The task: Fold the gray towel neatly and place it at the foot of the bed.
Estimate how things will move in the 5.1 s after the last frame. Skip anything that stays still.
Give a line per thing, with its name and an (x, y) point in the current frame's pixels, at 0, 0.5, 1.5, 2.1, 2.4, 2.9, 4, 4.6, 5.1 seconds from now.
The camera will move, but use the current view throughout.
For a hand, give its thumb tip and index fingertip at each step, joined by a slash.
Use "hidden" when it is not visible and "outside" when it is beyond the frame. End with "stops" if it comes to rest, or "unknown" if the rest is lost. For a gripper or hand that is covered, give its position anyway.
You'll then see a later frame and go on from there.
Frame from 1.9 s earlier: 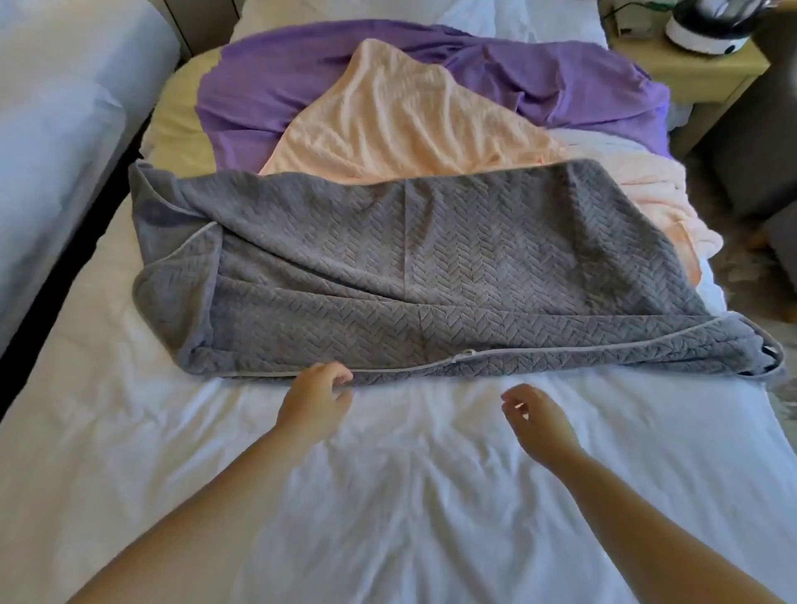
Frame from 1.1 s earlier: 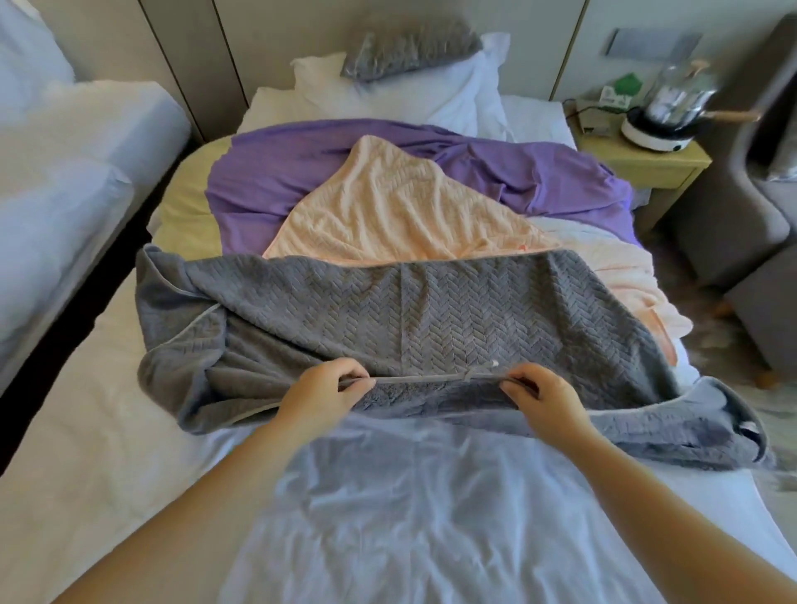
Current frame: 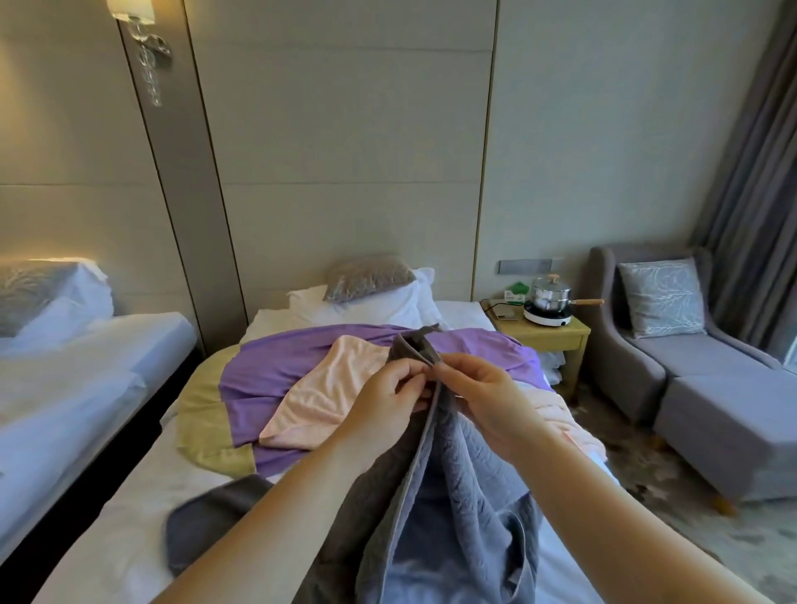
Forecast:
gray herringbone towel: (423, 498) (415, 476) (402, 368) (406, 426) (396, 410) (388, 404) (362, 431) (370, 434) (377, 433)
left hand: (424, 377)/(443, 379) (401, 350)/(392, 327) (314, 191)/(323, 191) (421, 288)/(414, 297) (402, 232)/(395, 242) (364, 273)/(362, 267) (358, 247)/(366, 253) (350, 250)/(359, 255) (262, 266)/(269, 276)
right hand: (431, 369)/(421, 365) (434, 378)/(425, 367) (454, 276)/(449, 278) (429, 344)/(429, 330) (418, 383)/(430, 373) (431, 310)/(447, 314) (429, 414)/(414, 405) (391, 388)/(388, 380) (458, 334)/(480, 339)

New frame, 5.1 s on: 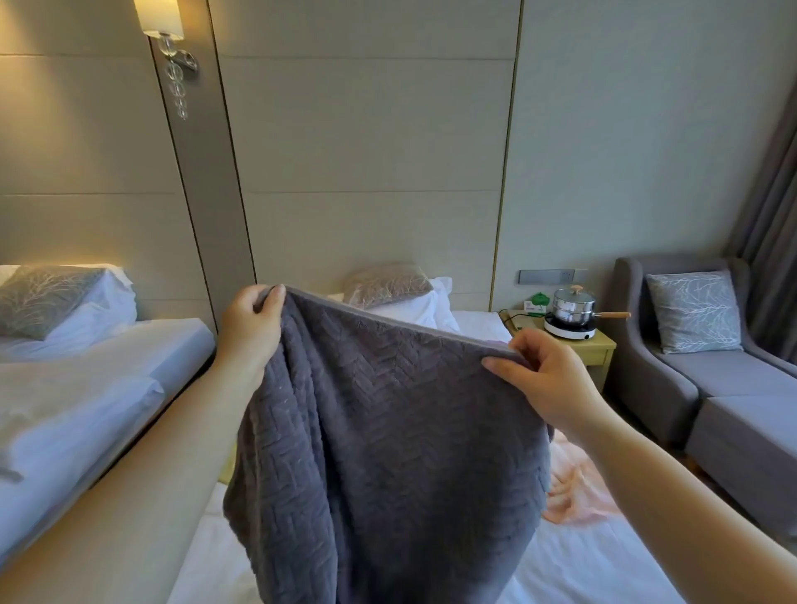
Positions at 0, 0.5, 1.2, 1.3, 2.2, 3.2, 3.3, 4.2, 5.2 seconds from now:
gray herringbone towel: (392, 461) (438, 514) (404, 506) (406, 506) (410, 517) (381, 452) (376, 439) (415, 512) (393, 463)
left hand: (275, 282)/(282, 291) (424, 393)/(435, 390) (406, 367)/(429, 360) (403, 366)/(426, 361) (437, 378)/(422, 374) (370, 234)/(379, 242) (336, 212)/(344, 217) (445, 382)/(443, 371) (348, 294)/(348, 287)
right hand: (482, 358)/(506, 364) (428, 392)/(446, 384) (441, 426)/(428, 384) (439, 422)/(428, 402) (437, 404)/(442, 394) (424, 433)/(431, 435) (432, 428)/(441, 435) (447, 398)/(442, 379) (469, 410)/(478, 415)

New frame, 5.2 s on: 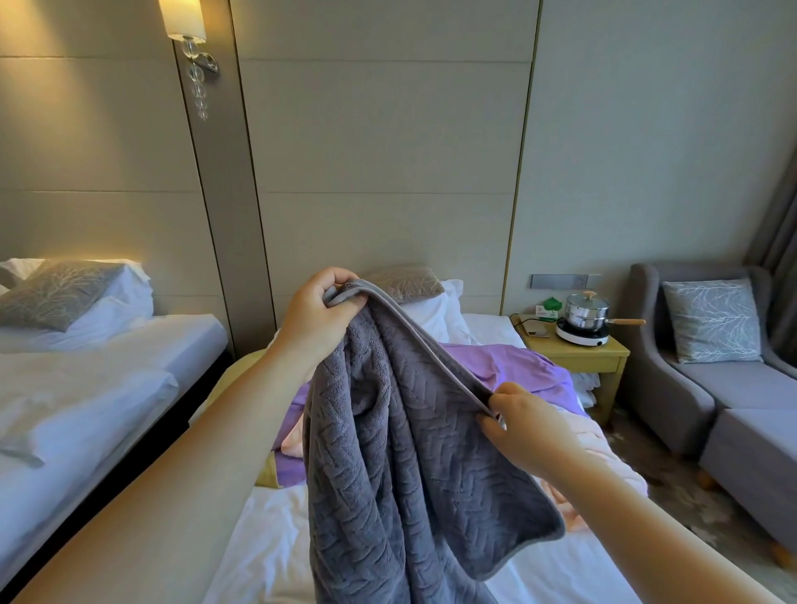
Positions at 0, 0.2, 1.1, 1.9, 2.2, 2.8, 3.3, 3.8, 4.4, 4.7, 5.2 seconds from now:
gray herringbone towel: (405, 461) (412, 463) (432, 518) (422, 495) (419, 486) (408, 502) (401, 528) (399, 523) (381, 404) (390, 421) (427, 397)
left hand: (364, 293)/(365, 286) (340, 300)/(342, 297) (461, 418)/(464, 394) (420, 365)/(418, 367) (404, 359)/(402, 363) (346, 378)/(345, 350) (398, 384)/(417, 383) (435, 390)/(427, 397) (342, 228)/(363, 220) (292, 269)/(307, 263) (276, 248)/(291, 242)
right hand: (480, 411)/(490, 417) (495, 387)/(485, 388) (454, 401)/(441, 394) (499, 397)/(491, 391) (512, 385)/(508, 382) (510, 392)/(490, 386) (452, 411)/(435, 401) (433, 387)/(437, 386) (458, 396)/(455, 366) (501, 340)/(513, 336) (528, 244)/(537, 245)

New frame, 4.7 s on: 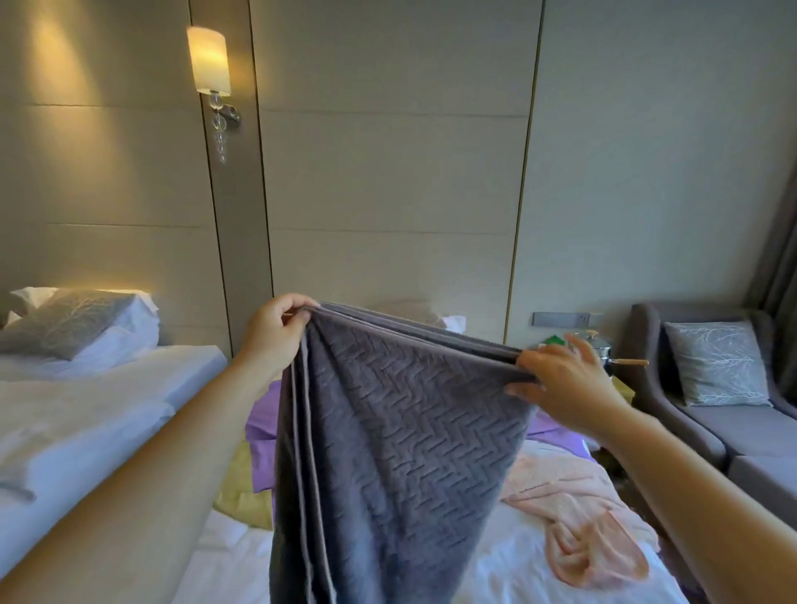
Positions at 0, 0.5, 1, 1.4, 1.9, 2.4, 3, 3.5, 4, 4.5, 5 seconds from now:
gray herringbone towel: (392, 461) (429, 436) (425, 439) (422, 451) (419, 423) (413, 390) outside outside outside stops
left hand: (304, 309)/(318, 304) (290, 289)/(305, 284) (308, 293)/(318, 281) (323, 309)/(326, 303) (343, 293)/(348, 290) (332, 316)/(338, 310) outside outside outside outside (334, 559)/(319, 550)
right hand: (501, 382)/(513, 378) (525, 292)/(533, 293) (536, 309)/(541, 296) (522, 322)/(525, 318) (492, 302)/(497, 302) (496, 327)/(502, 326) outside outside outside outside (445, 563)/(445, 546)

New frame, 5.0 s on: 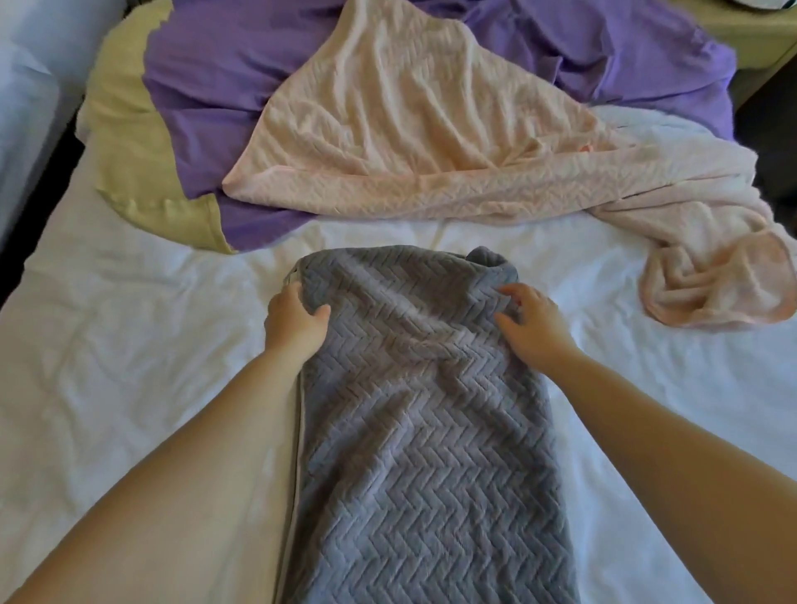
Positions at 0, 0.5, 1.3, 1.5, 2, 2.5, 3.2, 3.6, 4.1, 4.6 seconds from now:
gray herringbone towel: (426, 461) (430, 422) (430, 421) (431, 409) (424, 407) (426, 393) (426, 406) stops
left hand: (325, 302)/(302, 286) (347, 259)/(339, 259) (368, 258)/(347, 265) (342, 232)/(331, 226) (335, 241)/(330, 236) (326, 237)/(321, 232) (341, 234)/(333, 241) (339, 231)/(333, 241) (339, 228)/(335, 233) (342, 231)/(337, 235)
right hand: (498, 312)/(498, 286) (485, 274)/(468, 263) (516, 288)/(524, 262) (524, 244)/(534, 228) (517, 245)/(516, 230) (521, 195)/(526, 206) (511, 223)/(509, 225) (519, 221)/(518, 217) (510, 200)/(525, 221) (513, 211)/(520, 230)

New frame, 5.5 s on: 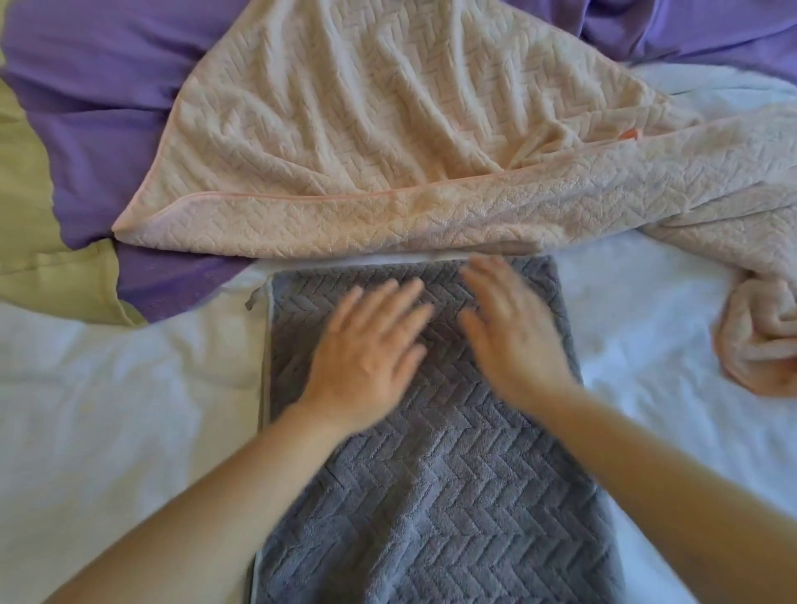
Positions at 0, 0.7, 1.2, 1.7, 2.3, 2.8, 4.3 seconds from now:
gray herringbone towel: (433, 479) (433, 479) (433, 479) (433, 479) (433, 479) (429, 503) (432, 422)
left hand: (416, 339)/(421, 300) (347, 453)/(331, 402) outside/(292, 583) outside outside outside (261, 552)/(249, 536)
right hand: (465, 305)/(463, 264) (523, 435)/(547, 380) outside/(587, 565) outside outside outside (627, 548)/(625, 567)

